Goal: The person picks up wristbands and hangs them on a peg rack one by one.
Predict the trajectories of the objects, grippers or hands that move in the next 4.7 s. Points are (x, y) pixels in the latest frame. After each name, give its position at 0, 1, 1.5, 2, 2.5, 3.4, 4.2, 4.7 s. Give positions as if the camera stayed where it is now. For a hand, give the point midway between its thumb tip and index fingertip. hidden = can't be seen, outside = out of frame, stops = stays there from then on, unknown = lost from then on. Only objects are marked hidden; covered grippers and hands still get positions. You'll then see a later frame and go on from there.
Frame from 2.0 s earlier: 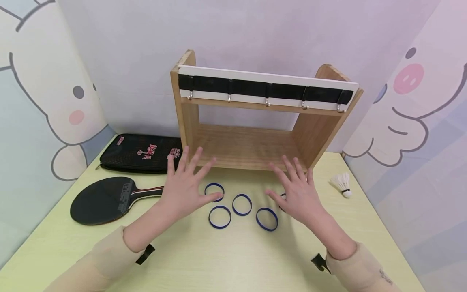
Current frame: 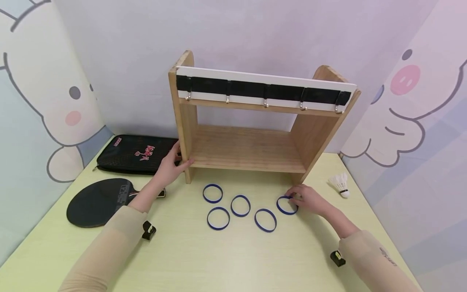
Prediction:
blue wristband: (287, 205) (286, 205) (278, 198) (272, 184) (256, 160) (215, 127) (196, 108) (192, 107)
right hand: (290, 201) (290, 198) (285, 191) (281, 177) (270, 153) (232, 122) (213, 110) (207, 111)

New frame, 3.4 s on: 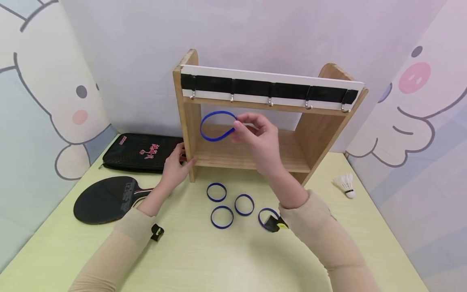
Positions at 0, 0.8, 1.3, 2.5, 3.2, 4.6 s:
blue wristband: (219, 126) (200, 107) (196, 105) (195, 110) stops
right hand: (236, 121) (217, 109) (212, 109) (233, 133) (260, 173) (269, 212)

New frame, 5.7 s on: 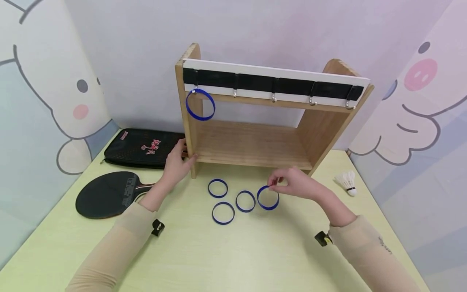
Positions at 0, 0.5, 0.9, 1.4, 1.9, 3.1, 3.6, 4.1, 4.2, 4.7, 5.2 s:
blue wristband: (268, 197) (265, 176) (258, 157) (251, 127) (241, 108) (235, 108) stops
right hand: (271, 191) (271, 172) (267, 149) (259, 115) (249, 92) (258, 97) (264, 122) (256, 153) (254, 160) (249, 188) (248, 208)

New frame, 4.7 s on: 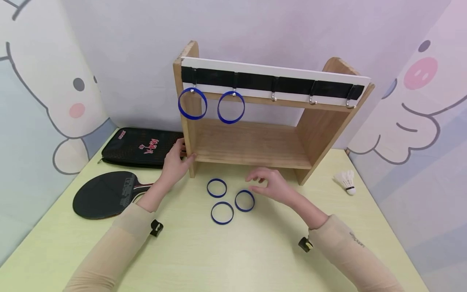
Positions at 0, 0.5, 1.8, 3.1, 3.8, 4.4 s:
blue wristband: (244, 200) (244, 200) (248, 201) (273, 175) (283, 144) (281, 111)
right hand: (248, 187) (247, 208) (251, 211) (277, 174) (289, 133) (289, 95)

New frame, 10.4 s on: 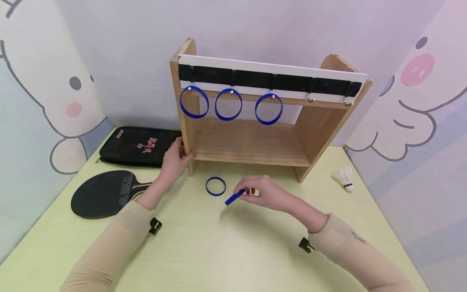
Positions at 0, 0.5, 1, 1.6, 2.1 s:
blue wristband: (235, 197) (245, 189) (266, 174) (293, 144) (310, 113)
right hand: (237, 200) (250, 186) (274, 169) (309, 136) (326, 101)

